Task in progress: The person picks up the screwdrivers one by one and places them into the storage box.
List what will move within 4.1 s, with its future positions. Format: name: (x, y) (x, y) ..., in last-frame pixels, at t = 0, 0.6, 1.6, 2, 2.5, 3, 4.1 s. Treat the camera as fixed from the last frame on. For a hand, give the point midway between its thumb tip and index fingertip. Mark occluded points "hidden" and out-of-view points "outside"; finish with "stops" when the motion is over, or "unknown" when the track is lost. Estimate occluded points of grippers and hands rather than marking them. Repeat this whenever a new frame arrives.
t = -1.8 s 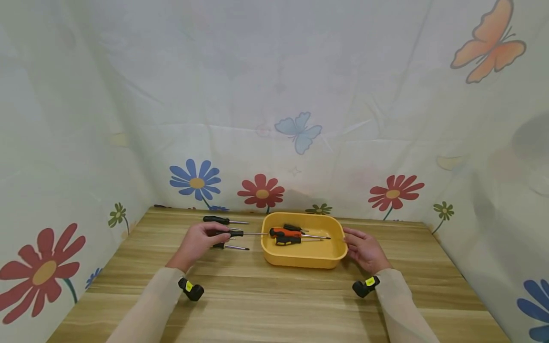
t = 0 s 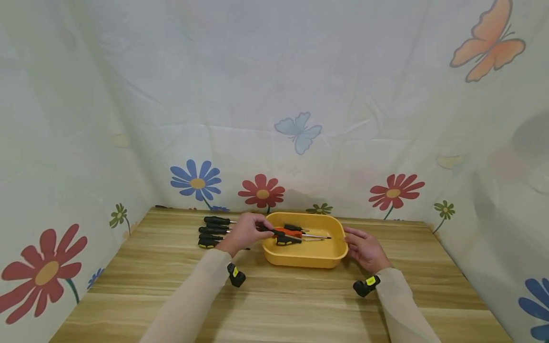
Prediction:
black-handled screwdriver with thin shaft: (279, 234) (290, 238) (297, 246) stops
left hand: (269, 231) (279, 236) (283, 245) stops

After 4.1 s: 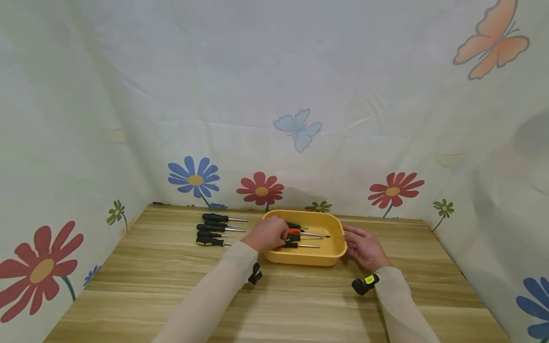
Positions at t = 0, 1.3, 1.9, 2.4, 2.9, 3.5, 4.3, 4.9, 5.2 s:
left hand: (279, 241) (261, 226) (234, 229) (211, 233) (202, 236) (202, 238) (206, 242) stops

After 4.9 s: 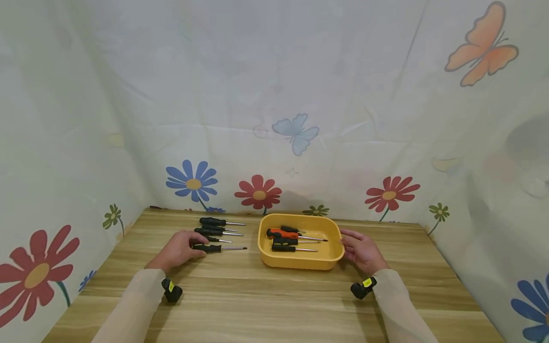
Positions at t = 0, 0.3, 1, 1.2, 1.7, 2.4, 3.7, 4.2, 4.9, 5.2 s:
black and yellow Phillips screwdriver: (220, 249) (220, 247) (224, 240) (224, 236) (231, 225) (242, 226) (265, 234) (273, 235) (281, 238) (286, 242)
left hand: (205, 247) (206, 245) (208, 238) (209, 234) (214, 225) (224, 225) (246, 231) (255, 231) (264, 232) (270, 236)

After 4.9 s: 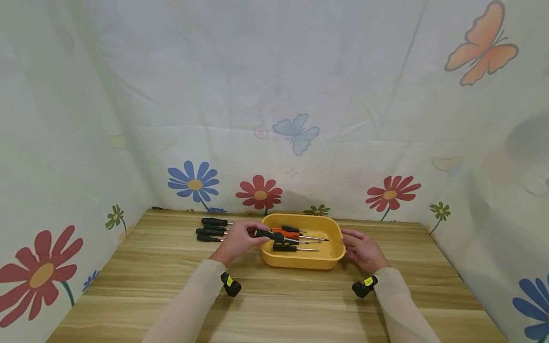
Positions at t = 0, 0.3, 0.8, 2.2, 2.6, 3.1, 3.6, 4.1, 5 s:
black and yellow Phillips screwdriver: (282, 238) (287, 242) (291, 244) (297, 253) stops
left hand: (265, 232) (272, 235) (277, 239) (280, 251) (279, 250) (279, 250) (281, 249) (277, 237) (255, 231)

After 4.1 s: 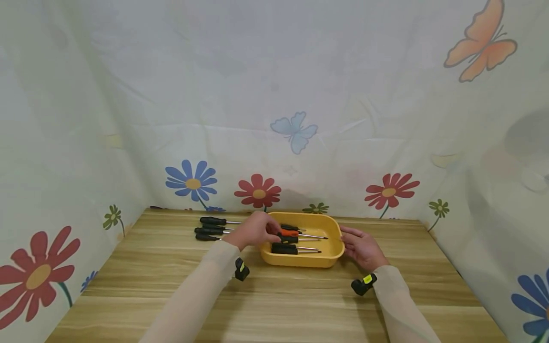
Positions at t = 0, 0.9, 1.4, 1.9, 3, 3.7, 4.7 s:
left hand: (276, 235) (254, 230) (240, 230) (222, 232) (200, 233) (201, 235) (204, 238)

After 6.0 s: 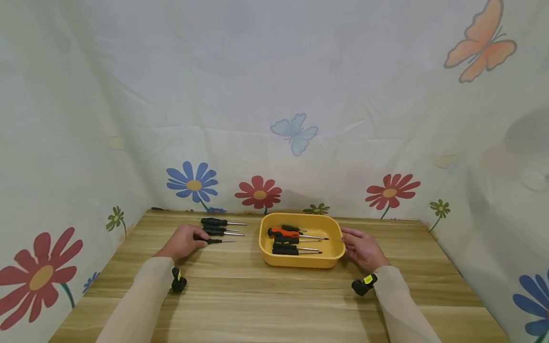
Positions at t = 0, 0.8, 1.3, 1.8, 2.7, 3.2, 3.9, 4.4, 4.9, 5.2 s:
small slim black screwdriver: (214, 241) (217, 239) (222, 232) (233, 227) (249, 226) (262, 231) (276, 238) (282, 242) (286, 245) (287, 247)
left hand: (205, 240) (207, 238) (212, 233) (222, 227) (239, 225) (251, 228) (266, 236) (272, 239) (280, 246) (281, 248)

